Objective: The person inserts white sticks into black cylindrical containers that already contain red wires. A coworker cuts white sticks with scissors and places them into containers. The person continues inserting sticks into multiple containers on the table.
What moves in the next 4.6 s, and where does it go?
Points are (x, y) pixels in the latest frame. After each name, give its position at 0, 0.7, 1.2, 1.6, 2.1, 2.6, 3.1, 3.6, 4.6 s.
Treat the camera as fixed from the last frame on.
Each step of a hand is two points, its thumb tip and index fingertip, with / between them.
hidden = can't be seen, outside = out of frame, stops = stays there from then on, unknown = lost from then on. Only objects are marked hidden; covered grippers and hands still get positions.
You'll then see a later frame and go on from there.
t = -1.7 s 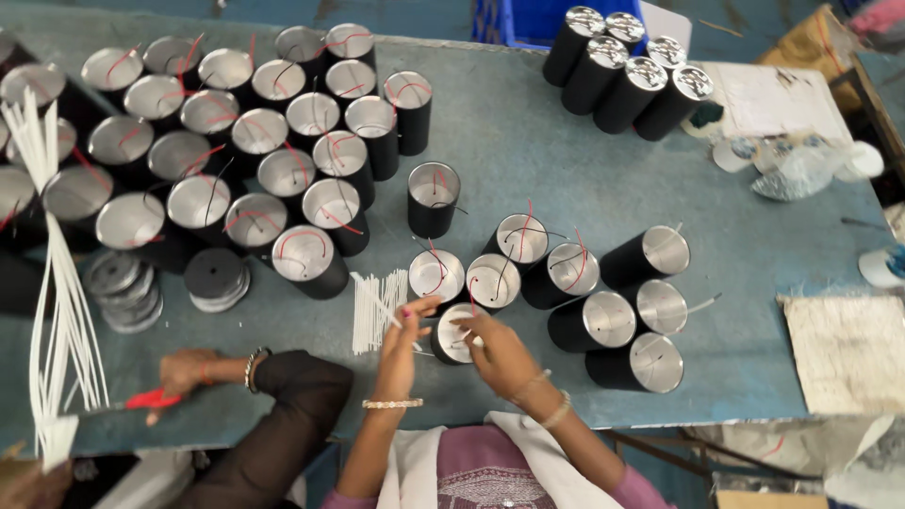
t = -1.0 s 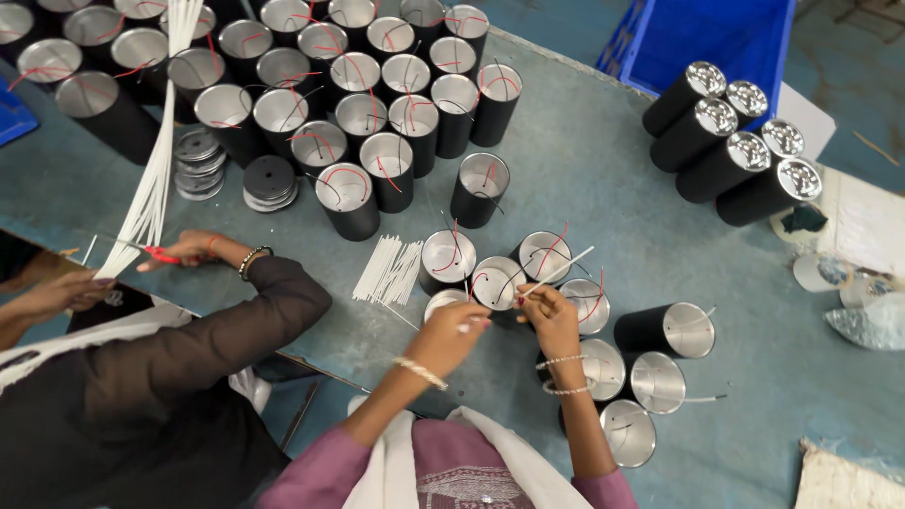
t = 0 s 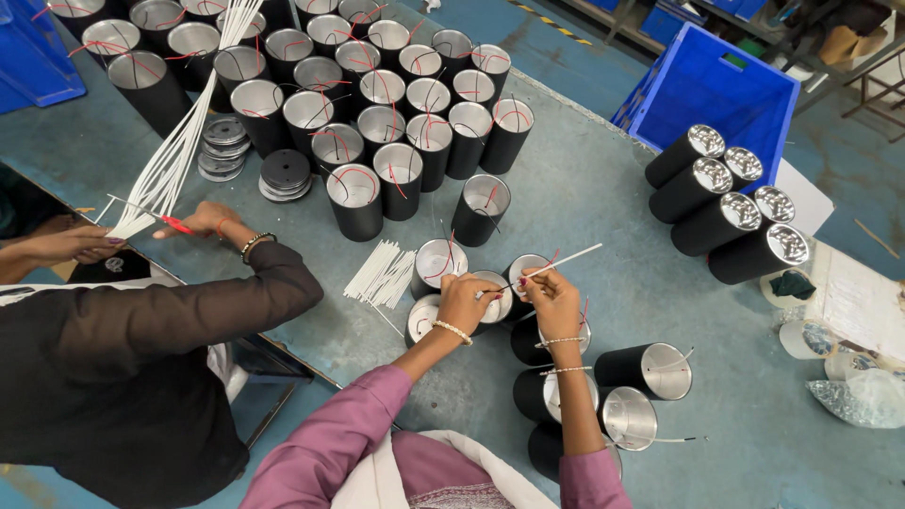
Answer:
white stick: (563, 262) (533, 274) (484, 288) hidden hidden hidden hidden hidden hidden
white stick: hidden hidden hidden hidden (350, 264) (433, 249) (441, 244) stops
left hand: (503, 292)/(502, 289) (494, 305)/(488, 305) (453, 272)/(454, 259) (387, 295)/(389, 283) (371, 274)/(370, 272) (448, 255)/(455, 252) (449, 243)/(458, 242) (450, 242)/(457, 242) (460, 246)/(463, 245)
right hand: (526, 278)/(523, 271) (509, 289)/(506, 282) (475, 296)/(477, 293) (490, 286)/(492, 284) (485, 298)/(477, 290) (486, 287)/(483, 290) (486, 278)/(479, 279) stops

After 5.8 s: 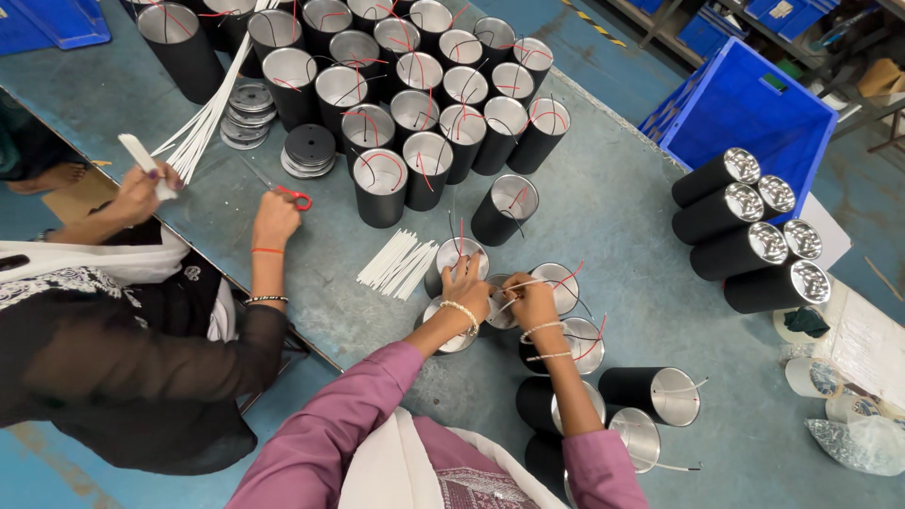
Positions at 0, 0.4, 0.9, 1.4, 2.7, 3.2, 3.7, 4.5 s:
black cylindrical container: (447, 329) (447, 329) (445, 328) (592, 370) (618, 363) stops
black cylindrical container: (499, 307) (499, 307) (499, 303) (638, 306) (639, 320) stops
black cylindrical container: (457, 264) (457, 264) (457, 264) (457, 264) (459, 276) (453, 311) (457, 322) (457, 322)
black cylindrical container: (566, 348) (566, 348) (566, 348) (566, 348) (566, 348) (549, 344) (501, 362) (517, 373)
bunch of short white sticks: (397, 264) (397, 264) (397, 264) (397, 264) (397, 264) (397, 264) (415, 260) (418, 270)
left hand: (489, 295)/(500, 290) (469, 287)/(472, 280) (433, 320)/(427, 305) (364, 318)/(375, 316) (494, 291)/(512, 273) (483, 339)/(507, 321) (438, 271)/(382, 238) (437, 279)/(427, 233)
right hand: (503, 288)/(503, 284) (499, 299)/(496, 281) (465, 315)/(472, 317) (652, 353)/(654, 342) (588, 324)/(594, 286) (547, 298)/(549, 291) (503, 327)/(508, 325) (544, 392)/(547, 378)

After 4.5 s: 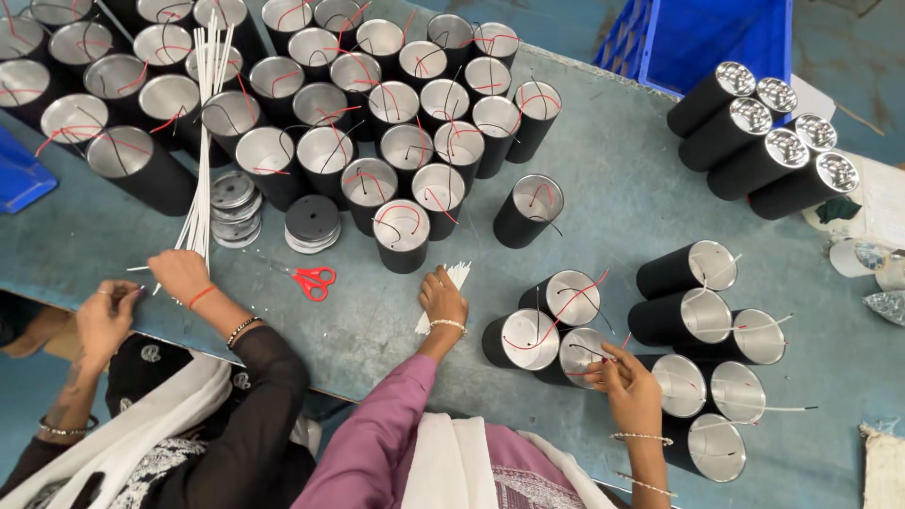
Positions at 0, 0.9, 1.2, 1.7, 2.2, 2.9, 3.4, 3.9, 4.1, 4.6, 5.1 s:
black cylindrical container: (529, 211) (529, 211) (529, 211) (523, 209) (499, 237) (465, 279) stops
bunch of short white sticks: (445, 291) (441, 302) (442, 304) (443, 308) (445, 312) (440, 250) (463, 272) (455, 272) (452, 271) (449, 262) (449, 262)
left hand: (462, 289)/(436, 250) (459, 287)/(452, 272) (467, 293)/(459, 275) (480, 304)/(469, 283) (463, 307)/(466, 286) (455, 220)/(456, 223) (463, 247)/(457, 226) (465, 271)/(465, 256) (412, 273)/(412, 259) (422, 291)/(422, 278) (498, 296)/(509, 289)
right hand: (606, 363)/(603, 347) (588, 353)/(583, 340) (583, 347)/(576, 334) (522, 220)/(524, 202) (492, 246)/(488, 236) (495, 276)/(483, 264) (587, 243)/(579, 232) (495, 302)/(485, 292) (457, 311)/(454, 290) (477, 282)/(478, 275) (516, 286)/(508, 276)

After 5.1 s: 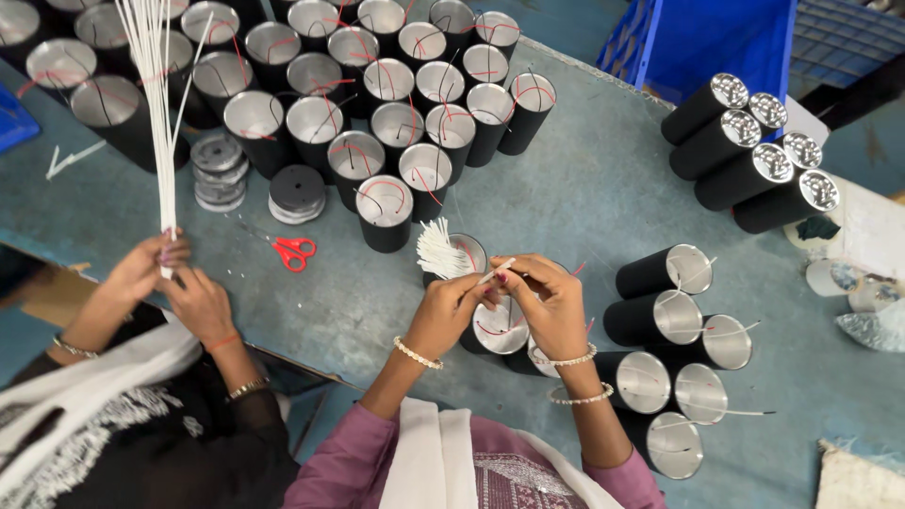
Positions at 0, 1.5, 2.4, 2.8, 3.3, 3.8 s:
white stick: (493, 273) (547, 288) (545, 293) (543, 292) (542, 299) (526, 298)
left hand: (486, 287)/(497, 281) (497, 308)/(502, 300) (504, 310)/(507, 303) (503, 308)/(505, 301) (503, 314)/(500, 305) (504, 306)/(498, 301)
right hand: (505, 277)/(497, 267) (538, 292)/(541, 282) (542, 294)/(545, 284) (538, 293)/(540, 284) (536, 303)/(534, 290) (524, 301)/(522, 292)

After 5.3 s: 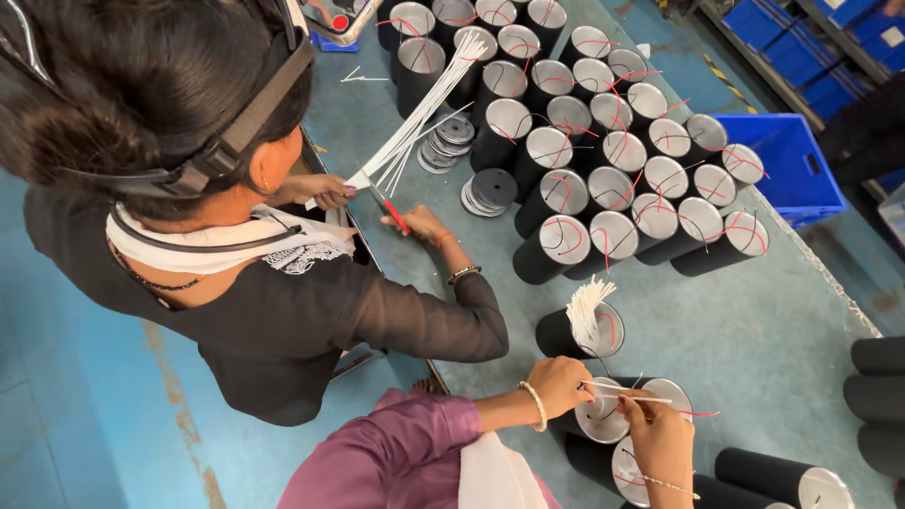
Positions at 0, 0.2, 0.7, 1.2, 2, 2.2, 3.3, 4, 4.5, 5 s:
white stick: (639, 399) (631, 397) (623, 406) (594, 407) hidden hidden hidden hidden hidden hidden
white stick: (615, 387) (606, 380) (584, 361) (562, 343) (669, 403) (736, 478) (714, 451) (710, 451) (712, 448) (693, 461)
left hand: (589, 396)/(584, 395) (590, 393)/(584, 393) (588, 395)/(582, 396) (566, 349)/(570, 365) (660, 407)/(652, 394) (632, 411)/(608, 388) (619, 424)/(629, 425) (616, 423)/(630, 426) (617, 425)/(630, 427) (626, 430)/(630, 426)
right hand: (627, 398)/(625, 393) (622, 398)/(623, 395) (614, 401)/(617, 395) (581, 402)/(583, 399) (639, 442)/(635, 436) (676, 470)/(672, 459) (653, 435)/(653, 425) (649, 431)/(647, 428) (651, 433)/(648, 430) (644, 438)/(643, 426)

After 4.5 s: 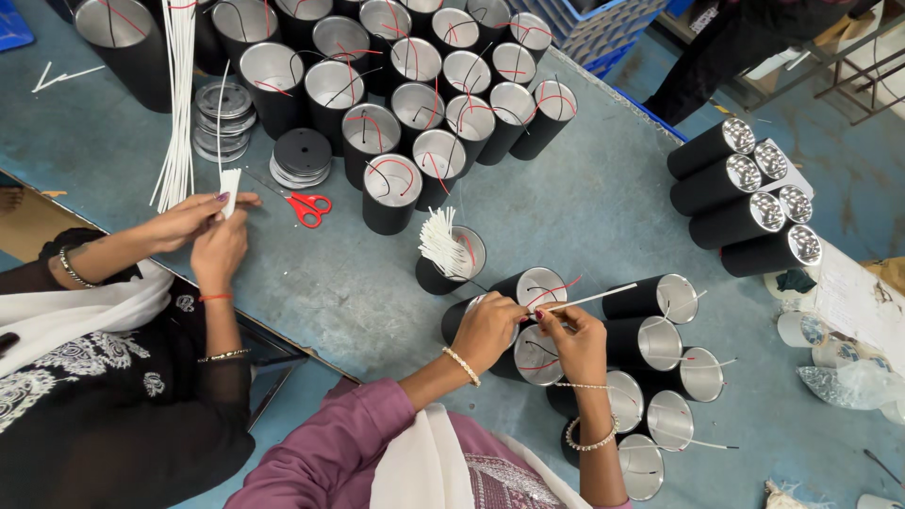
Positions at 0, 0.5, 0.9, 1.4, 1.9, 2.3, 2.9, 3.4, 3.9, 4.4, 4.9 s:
white stick: (588, 298) (579, 315) (571, 317) (535, 313) (543, 326) (539, 316) (537, 317) (516, 309) hidden hidden hidden
left hand: (514, 319)/(525, 315) (523, 319)/(525, 314) (504, 323)/(502, 325) (495, 331)/(499, 330) (505, 326)/(504, 331) (506, 327)/(503, 331) (501, 324)/(502, 324) (510, 312)/(503, 317) (471, 289)/(464, 298) (430, 241)/(417, 230) (448, 250)/(435, 245)
right hand: (542, 311)/(540, 309) (539, 317)/(535, 308) (530, 321)/(527, 314) (520, 331)/(519, 322) (521, 326)/(523, 325) (517, 323)/(518, 323) (518, 324)/(518, 325) (510, 314)/(512, 317) (492, 314)/(493, 315) (512, 315)/(517, 306) (533, 330)/(532, 320)

